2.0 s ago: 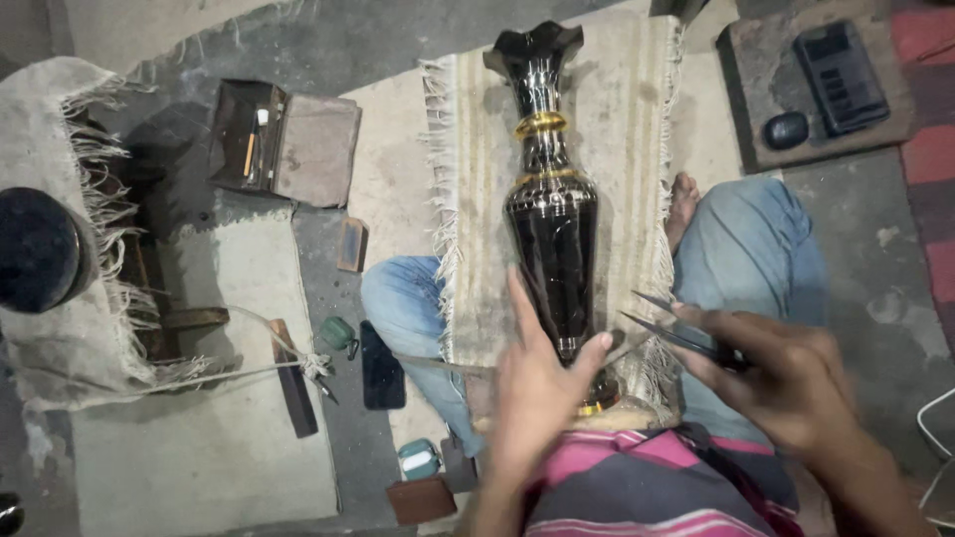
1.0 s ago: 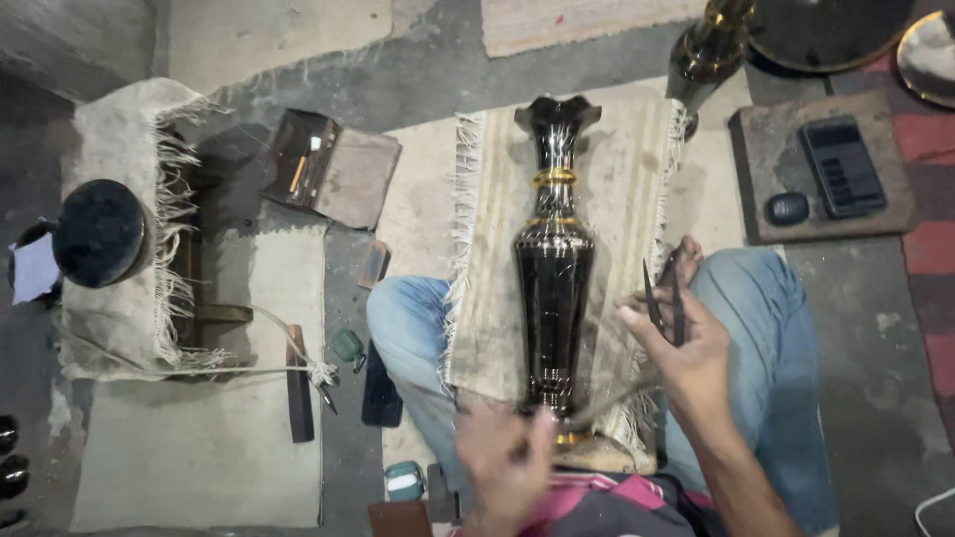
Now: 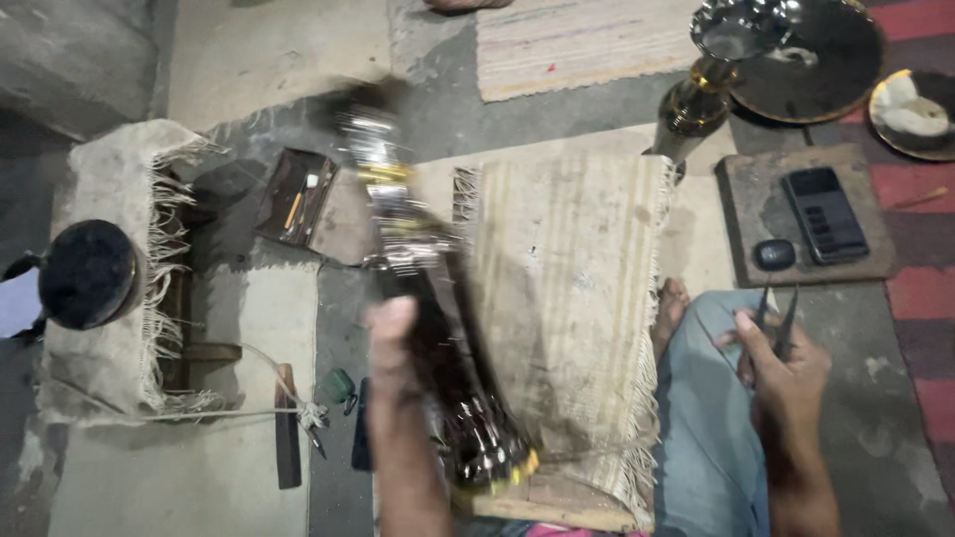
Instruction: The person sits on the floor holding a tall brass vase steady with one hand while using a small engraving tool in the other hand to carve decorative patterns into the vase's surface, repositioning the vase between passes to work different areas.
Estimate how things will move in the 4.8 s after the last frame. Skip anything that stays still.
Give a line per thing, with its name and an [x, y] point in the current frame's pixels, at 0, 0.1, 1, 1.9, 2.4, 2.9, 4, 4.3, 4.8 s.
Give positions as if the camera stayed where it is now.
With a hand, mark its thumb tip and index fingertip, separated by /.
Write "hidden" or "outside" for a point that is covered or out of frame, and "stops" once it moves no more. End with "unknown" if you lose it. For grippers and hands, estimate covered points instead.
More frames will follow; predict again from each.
black and gold brass vase: [422, 291] [317, 243] [398, 187] stops
black and gold brass vase: [695, 106] [695, 106] [686, 106] [754, 147] [582, 308] [575, 318] [575, 334] stops
two-pronged metal divider tool: [774, 324] [778, 335] [733, 54] [666, 108] [630, 137] [676, 378] [669, 394] [671, 398] [648, 367]
grey rope strap: [560, 459] [560, 459] [560, 459] [527, 450] [525, 449] [477, 445] stops
left hand: [413, 292]/[416, 264] [346, 298]/[304, 236] [447, 175]/[357, 139] [560, 461]/[538, 438] [583, 448]/[559, 438] [599, 416]/[579, 361] [603, 429]/[597, 364] stops
right hand: [745, 323]/[741, 315] [748, 330]/[745, 326] [696, 66]/[710, 21] [880, 134]/outside [566, 137]/[580, 124] [670, 402]/[670, 346] [661, 420]/[664, 367] [663, 428]/[666, 376] [650, 398]/[637, 351]

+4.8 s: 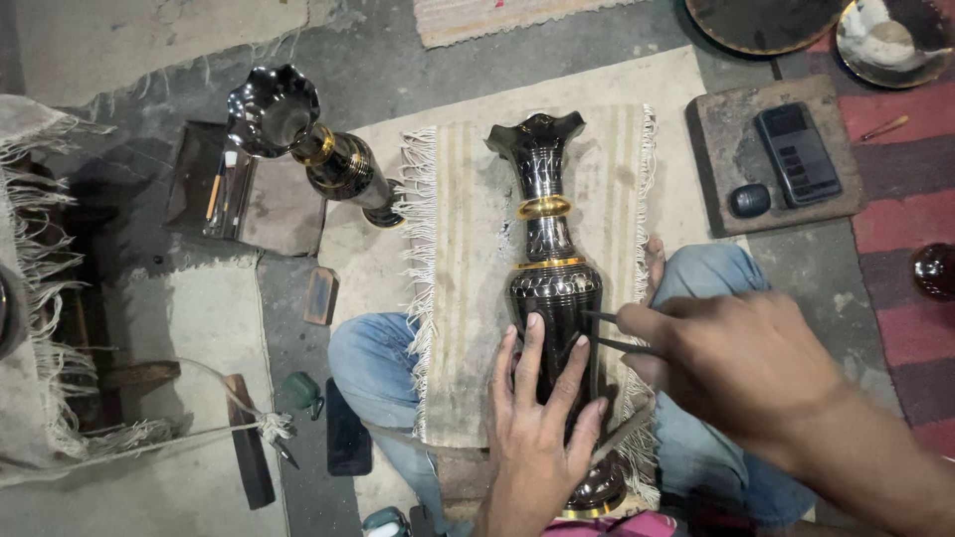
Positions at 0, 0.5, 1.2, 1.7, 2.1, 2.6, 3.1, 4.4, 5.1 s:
black and gold brass vase: [557, 304] [559, 305] [559, 305] [557, 304] [559, 302] [558, 305] [552, 301] [545, 287] [544, 289]
two-pronged metal divider tool: [639, 337] [628, 328] [638, 343] [628, 336] [595, 344] [615, 339] [632, 335] [601, 320] [622, 349]
left hand: [600, 407]/[584, 342] [606, 403]/[582, 344] [605, 408]/[590, 342] [604, 406]/[589, 341] [611, 415]/[504, 332] [614, 410]/[502, 332] [606, 405]/[493, 326] [598, 400]/[488, 325] [588, 408]/[485, 327]
right hand: [643, 370]/[625, 321] [665, 369]/[616, 330] [655, 383]/[637, 331] [650, 370]/[642, 329] [634, 388]/[628, 356] [640, 345]/[637, 338] [653, 365]/[636, 318] [624, 363]/[606, 319] [672, 411]/[605, 349]

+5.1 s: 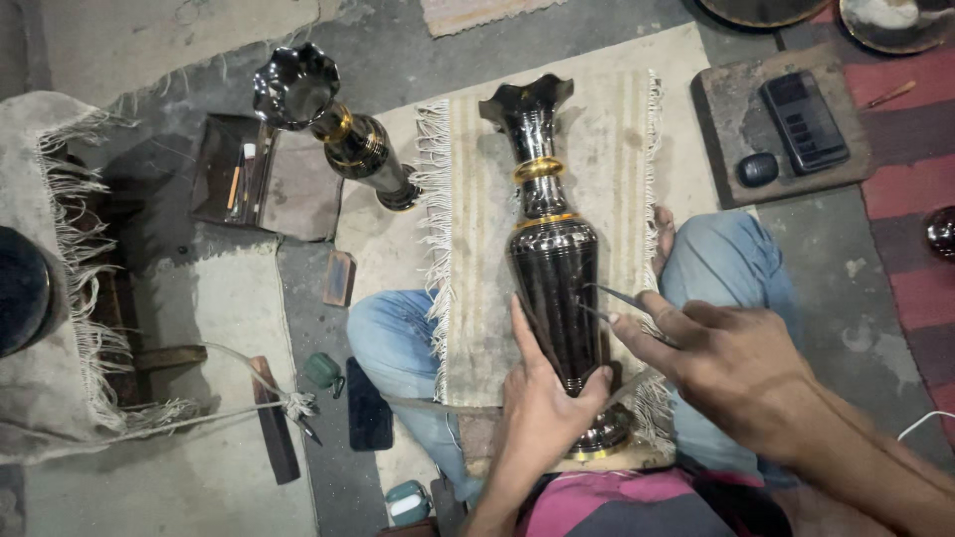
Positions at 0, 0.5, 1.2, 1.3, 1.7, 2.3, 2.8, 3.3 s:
black and gold brass vase: [555, 261] [532, 266] [528, 269] [528, 269] [533, 263] [551, 265] [555, 268] [544, 269]
two-pronged metal divider tool: [634, 315] [606, 291] [605, 297] [605, 292] [635, 280] [658, 312] [663, 318] [671, 328]
left hand: [602, 374]/[499, 300] [585, 374]/[491, 300] [580, 380]/[486, 302] [580, 380]/[486, 302] [574, 369]/[529, 289] [589, 364]/[493, 295] [607, 366]/[515, 291] [593, 365]/[491, 300]
right hand: [685, 373]/[617, 315] [681, 304]/[621, 290] [678, 297]/[617, 298] [665, 272]/[620, 285] [669, 306]/[617, 289] [646, 328]/[646, 283] [652, 338]/[652, 292] [663, 344]/[667, 301]

